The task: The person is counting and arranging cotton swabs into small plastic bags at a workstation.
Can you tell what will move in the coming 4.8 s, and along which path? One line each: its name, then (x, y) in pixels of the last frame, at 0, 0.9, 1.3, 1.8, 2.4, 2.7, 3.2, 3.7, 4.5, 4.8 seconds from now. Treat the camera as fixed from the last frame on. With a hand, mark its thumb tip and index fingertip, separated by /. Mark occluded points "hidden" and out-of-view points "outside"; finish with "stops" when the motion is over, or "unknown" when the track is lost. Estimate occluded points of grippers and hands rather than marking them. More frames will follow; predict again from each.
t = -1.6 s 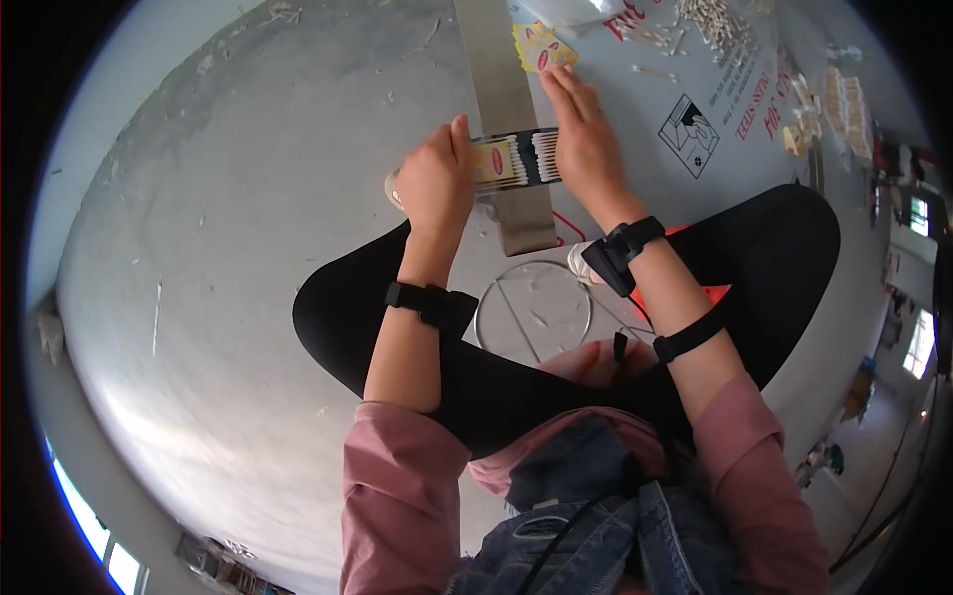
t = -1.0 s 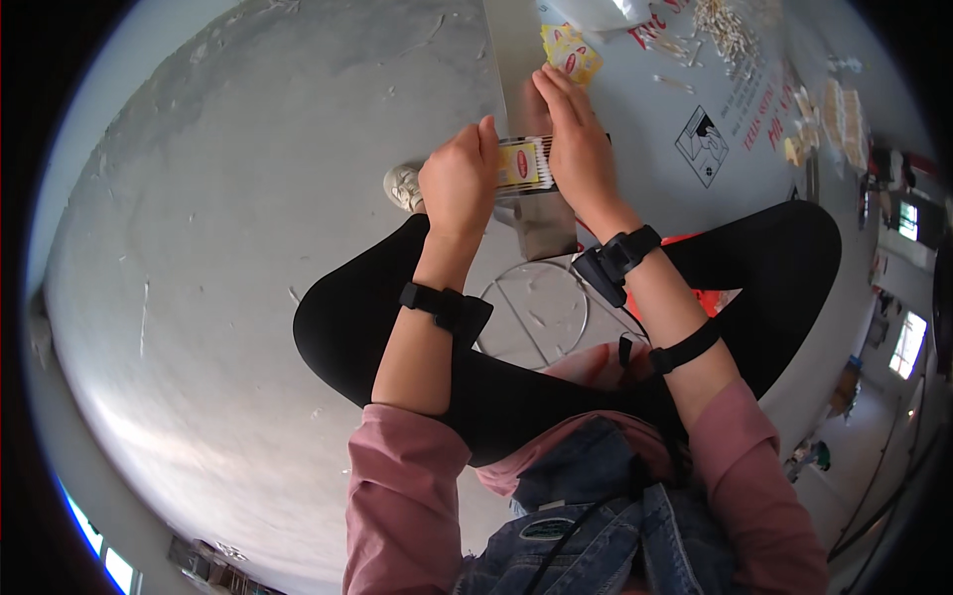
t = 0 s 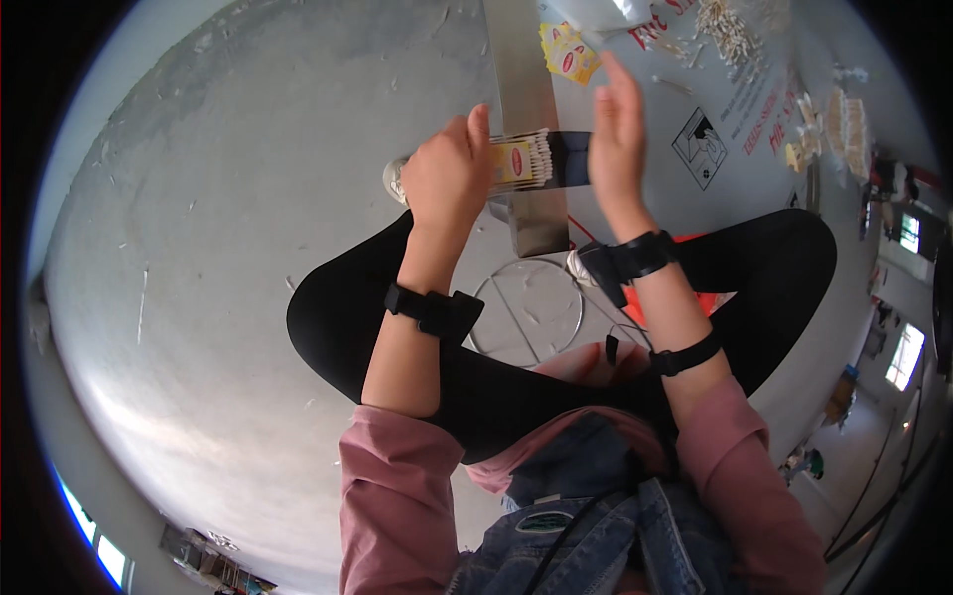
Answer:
clear plastic swab bag with yellow label: (508, 162) (479, 174) stops
bunch of wooden cotton swabs: hidden (669, 54) (667, 74) (674, 111) (674, 111) (672, 115) (661, 129) (693, 92) (665, 110) (664, 111)
left hand: (480, 120)/(467, 148) (651, 92)/(663, 31) (644, 85)/(660, 60) (655, 133)/(666, 107) (648, 129)/(661, 110) (677, 166)/(666, 95) (698, 194)/(662, 118) (695, 92)/(622, 45) (694, 162)/(646, 94) unknown
right hand: (598, 88)/(605, 55) (717, 67)/(689, 34) (698, 83)/(702, 77) (682, 117)/(679, 105) (719, 96)/(721, 90) (708, 114)/(707, 99) (721, 125)/(721, 108) (741, 99)/(712, 74) (715, 118)/(709, 113) (701, 132)/(697, 131)

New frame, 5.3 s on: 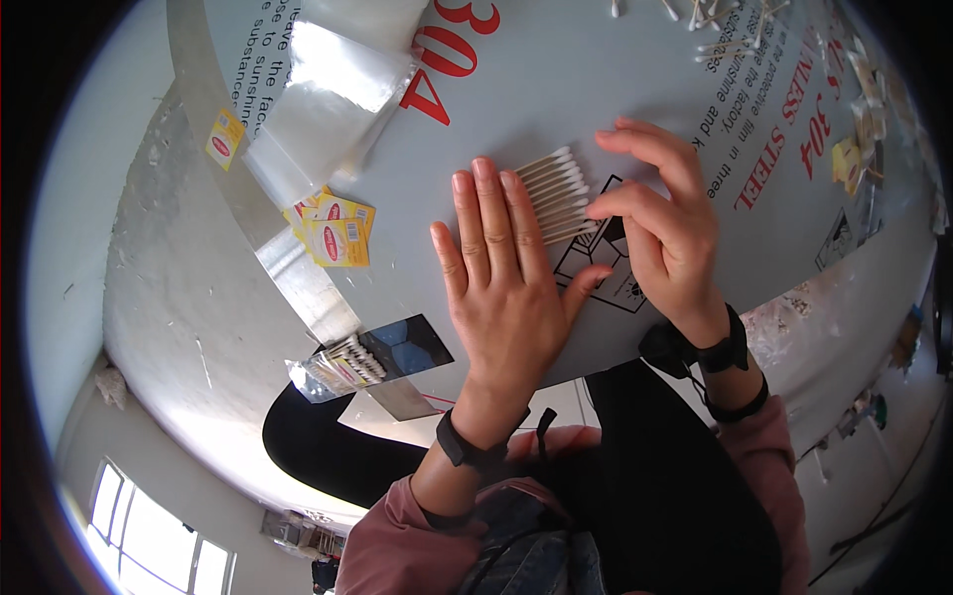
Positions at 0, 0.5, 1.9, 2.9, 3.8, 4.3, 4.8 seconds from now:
bunch of wooden cotton swabs: (542, 199) (542, 199) (552, 206) (532, 218) (527, 266) (449, 366) (431, 366)
single wooden cotton swab: hidden hidden outside (505, 192) hidden hidden hidden
right hand: (631, 196)/(603, 202) (625, 196)/(603, 192) (629, 25)/(639, 14) (593, 167)/(561, 159) (871, 439)/(884, 420) (611, 424)/(567, 331) (478, 289)/(464, 242)

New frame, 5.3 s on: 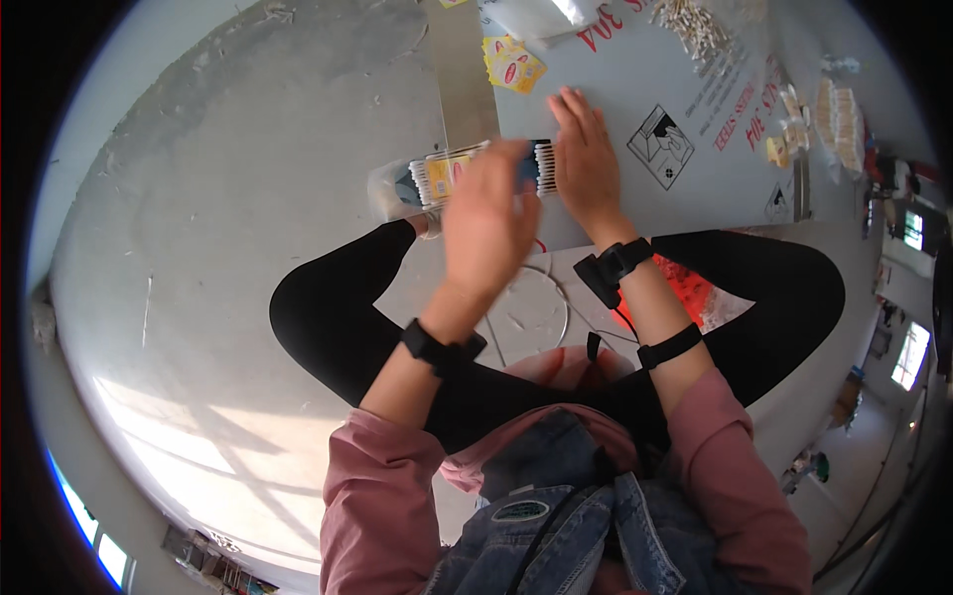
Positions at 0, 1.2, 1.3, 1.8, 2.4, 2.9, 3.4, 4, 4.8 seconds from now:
bunch of wooden cotton swabs: (546, 167) (543, 163) (548, 164) (540, 163) (536, 161) (551, 160) (565, 160) (559, 162) (551, 165)
left hand: (517, 186)/(517, 145) (545, 175)/(516, 114) (541, 161)/(515, 104) (528, 138)/(509, 96) (521, 130)/(505, 89) (553, 196)/(550, 133) (548, 192)/(546, 132) (554, 196)/(552, 136) (540, 153)/(508, 105)
right hand: (558, 132)/(555, 99) (562, 129)/(561, 95) (564, 127)/(566, 94) (557, 124)/(568, 90) (554, 134)/(555, 92) (548, 126)/(557, 89) (597, 139)/(581, 111) (560, 122)/(569, 92) (562, 132)/(559, 92)

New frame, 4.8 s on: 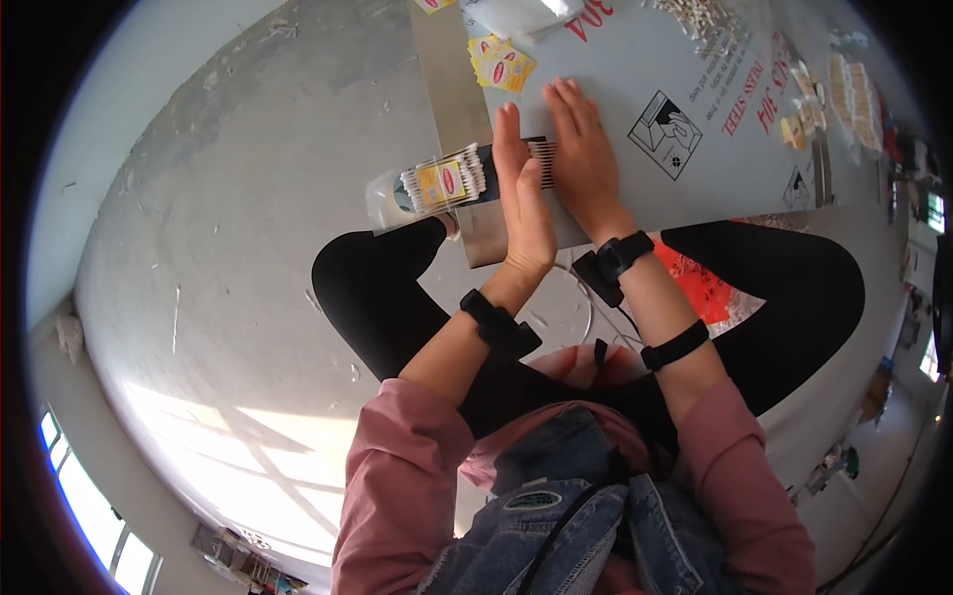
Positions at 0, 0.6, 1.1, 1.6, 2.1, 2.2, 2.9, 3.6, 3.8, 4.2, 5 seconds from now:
clear plastic swab bag with yellow label: (433, 184) (433, 184) (433, 184) (444, 179) (456, 177) (457, 176) (458, 179) (435, 183) stops
bunch of wooden cotton swabs: (545, 164) (526, 161) (526, 161) (518, 160) (486, 169) (485, 168) hidden hidden hidden hidden hidden
left hand: (530, 153)/(497, 105) (521, 164)/(482, 109) (506, 133)/(494, 88) (419, 141)/(416, 161) (435, 139)/(433, 167) (436, 139)/(434, 167) (440, 138)/(435, 167) (387, 148)/(376, 130) (450, 162)/(448, 125) (598, 189)/(609, 158) (594, 189)/(608, 171)
right hand: (559, 128)/(551, 87) (544, 124)/(533, 84) (533, 123)/(527, 83) (535, 121)/(519, 83) (497, 125)/(479, 86) (497, 126)/(476, 87) (485, 140)/(449, 107) (560, 80)/(568, 48) (671, 72)/(679, 48) (673, 16)/outside outside

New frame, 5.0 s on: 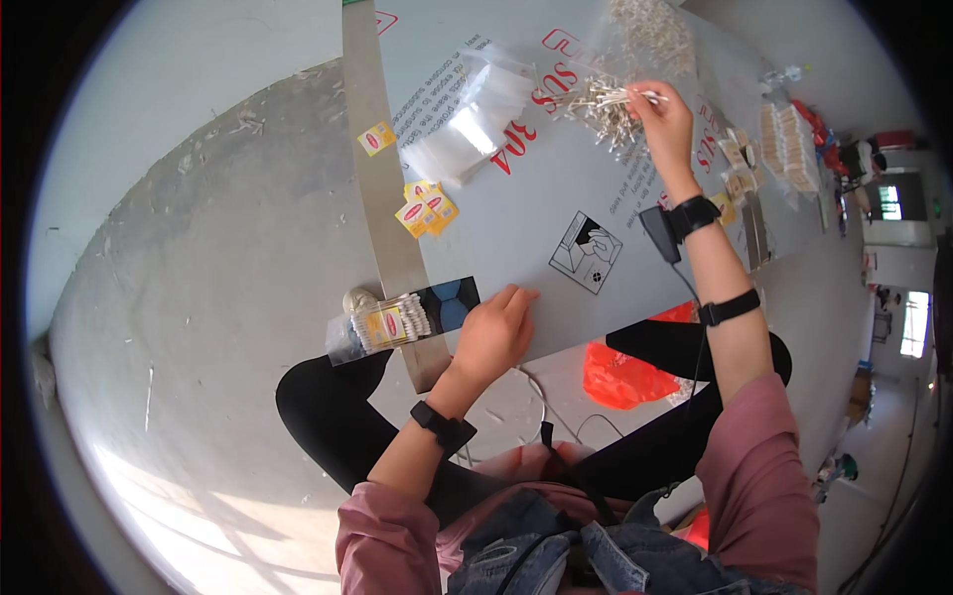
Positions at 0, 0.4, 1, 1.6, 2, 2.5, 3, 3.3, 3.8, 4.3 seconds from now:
bunch of wooden cotton swabs: (633, 97) (534, 233) (520, 255) (510, 262) (522, 269) (523, 251) (523, 262) (506, 237) (516, 271) (504, 278)
left hand: (522, 312)/(534, 295) (510, 301)/(493, 248) (504, 274)/(512, 241) (487, 278)/(494, 258) (496, 282)/(506, 262) (532, 289)/(513, 231) (544, 299)/(512, 242) (536, 269)/(498, 214) (454, 291)/(414, 255) (468, 252)/(452, 217)
right hand: (620, 95)/(623, 89) (558, 227)/(557, 221) (603, 238)/(602, 211) (542, 260)/(547, 245) (547, 217)/(545, 211) (572, 241)/(571, 231) (568, 248)/(569, 237) (566, 246)/(568, 236) (573, 222)/(568, 204) (531, 234)/(521, 213)

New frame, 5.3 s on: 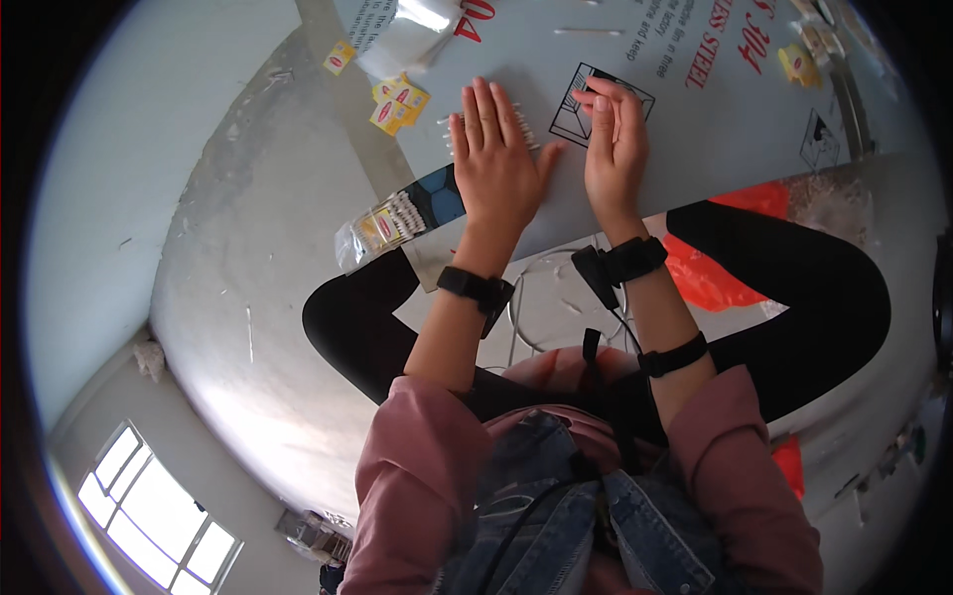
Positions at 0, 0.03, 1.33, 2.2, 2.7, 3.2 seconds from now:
bunch of wooden cotton swabs: (494, 134) (493, 134) (499, 161) (510, 157) stops
left hand: (570, 152)/(498, 92) (570, 149)/(496, 90) (521, 199)/(471, 140) (538, 185)/(482, 132) unknown
right hand: (593, 98)/(590, 83) (593, 99)/(590, 84) (578, 123)/(553, 132) (562, 140)/(552, 156) (564, 137)/(549, 153) (566, 135)/(545, 147)

